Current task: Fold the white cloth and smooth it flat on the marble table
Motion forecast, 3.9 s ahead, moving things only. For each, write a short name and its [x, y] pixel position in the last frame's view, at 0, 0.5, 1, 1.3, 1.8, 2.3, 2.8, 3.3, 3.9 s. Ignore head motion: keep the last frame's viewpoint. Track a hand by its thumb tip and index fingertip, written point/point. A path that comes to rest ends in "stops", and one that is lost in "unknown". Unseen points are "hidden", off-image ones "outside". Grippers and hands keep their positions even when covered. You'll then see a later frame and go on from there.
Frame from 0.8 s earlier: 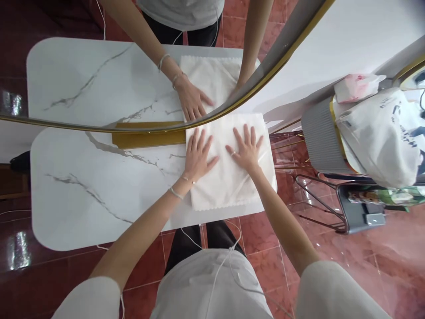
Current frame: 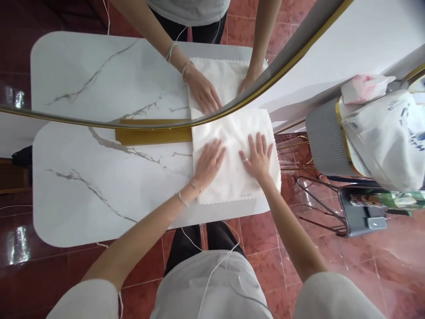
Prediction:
white cloth with scalloped edges: [234, 156] [237, 148] [236, 175] [234, 173] [215, 170] [156, 178] [130, 176] [133, 175] [109, 167]
left hand: [222, 160]/[227, 145] [233, 166]/[229, 144] [232, 207]/[229, 181] [207, 154]/[207, 147] [207, 159]/[205, 141] [150, 168]/[143, 148] [124, 166]/[119, 147] [125, 165]/[121, 144] [101, 151]/[95, 132]
right hand: [241, 153]/[249, 136] [240, 154]/[247, 137] [236, 196]/[247, 176] [234, 191]/[243, 172] [213, 190]/[222, 168] [159, 197]/[165, 171] [134, 195]/[137, 170] [135, 201]/[141, 178] [110, 153]/[114, 133]

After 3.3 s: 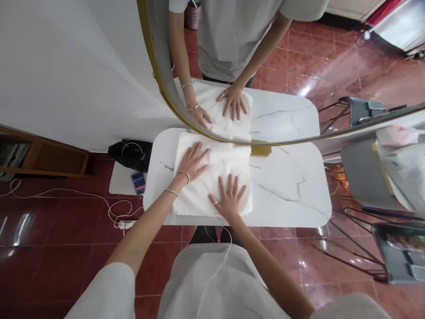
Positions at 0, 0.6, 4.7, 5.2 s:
white cloth with scalloped edges: [213, 174] [193, 165] [189, 184] [189, 183]
left hand: [207, 165]/[209, 149] [191, 152]/[191, 138] [179, 176]/[171, 164] [180, 175]/[172, 163]
right hand: [210, 194]/[220, 177] [198, 154]/[203, 140] unknown

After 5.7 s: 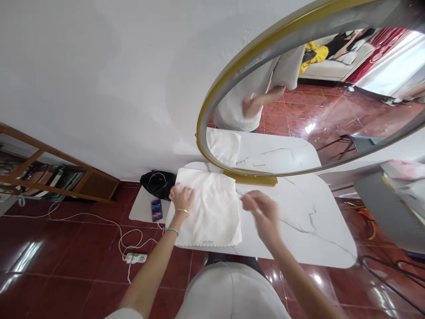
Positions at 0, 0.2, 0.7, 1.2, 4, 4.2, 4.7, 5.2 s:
white cloth with scalloped edges: [206, 209] [204, 207] [214, 226] [231, 251] [228, 268] [240, 311] [240, 292] [208, 256]
left hand: [192, 190]/[188, 187] [184, 181]/[180, 178] [210, 232]/[217, 224] [233, 250]/[231, 246] [201, 263]/[202, 248] [240, 289]/[252, 293] [234, 296]/[240, 290] [180, 266]/[180, 248]
right hand: [234, 194]/[231, 197] [225, 199]/[226, 206] [229, 230]/[221, 213] [233, 259]/[243, 246] [277, 254]/[266, 243] [245, 295]/[254, 268] [265, 275]/[246, 268] [259, 257]/[260, 254]

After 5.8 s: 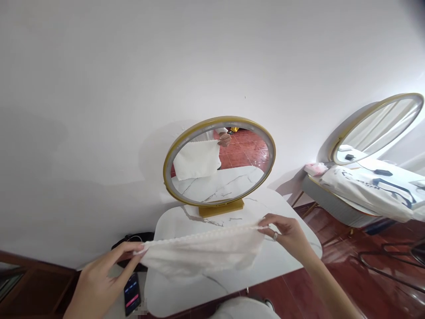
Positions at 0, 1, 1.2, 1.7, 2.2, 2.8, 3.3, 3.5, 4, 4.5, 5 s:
white cloth with scalloped edges: [203, 253] [203, 271] [198, 262] [244, 234] [258, 229] [266, 227] [267, 218] [272, 226] [267, 213] [276, 233] [271, 222]
left hand: [144, 253]/[141, 251] [144, 273]/[143, 280] [149, 250]/[147, 267] [186, 242]/[188, 253] unknown
right hand: [258, 228]/[256, 228] [248, 225]/[249, 228] [237, 218]/[240, 223] [298, 228]/[296, 231] unknown

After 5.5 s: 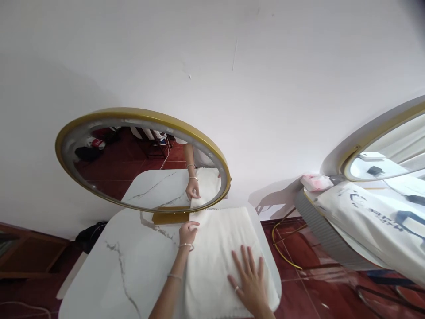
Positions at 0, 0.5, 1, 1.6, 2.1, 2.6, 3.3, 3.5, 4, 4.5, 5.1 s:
white cloth with scalloped edges: [226, 259] [212, 262] [181, 263] [160, 267] [162, 266] [136, 264] [134, 243] [116, 285] [135, 239] [119, 289] [165, 273]
left hand: [195, 226]/[199, 223] [200, 232]/[196, 218] [177, 233]/[173, 220] [160, 275]/[158, 249] [160, 277]/[159, 249] [137, 270]/[137, 247] [132, 237]/[133, 224] [106, 302]/[109, 277] [129, 244]/[130, 230] [105, 309]/[104, 287] [150, 237]/[147, 235]
right hand: [232, 273]/[233, 251] [222, 241]/[225, 224] [186, 237]/[189, 223] [164, 244]/[167, 225] [170, 244]/[173, 227] [146, 241]/[146, 225] [140, 227]/[143, 215] [125, 270]/[121, 252] [138, 232]/[141, 218] [113, 304]/[109, 284] [166, 287]/[164, 263]

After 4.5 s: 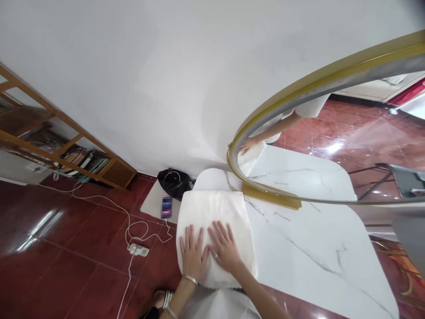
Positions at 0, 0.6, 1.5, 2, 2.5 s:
white cloth with scalloped edges: [216, 235] [256, 239] outside outside outside
left hand: [205, 244]/[203, 228] [242, 202]/[236, 199] unknown
right hand: [212, 243]/[208, 228] [252, 248]/[250, 229] outside outside [418, 73]/outside

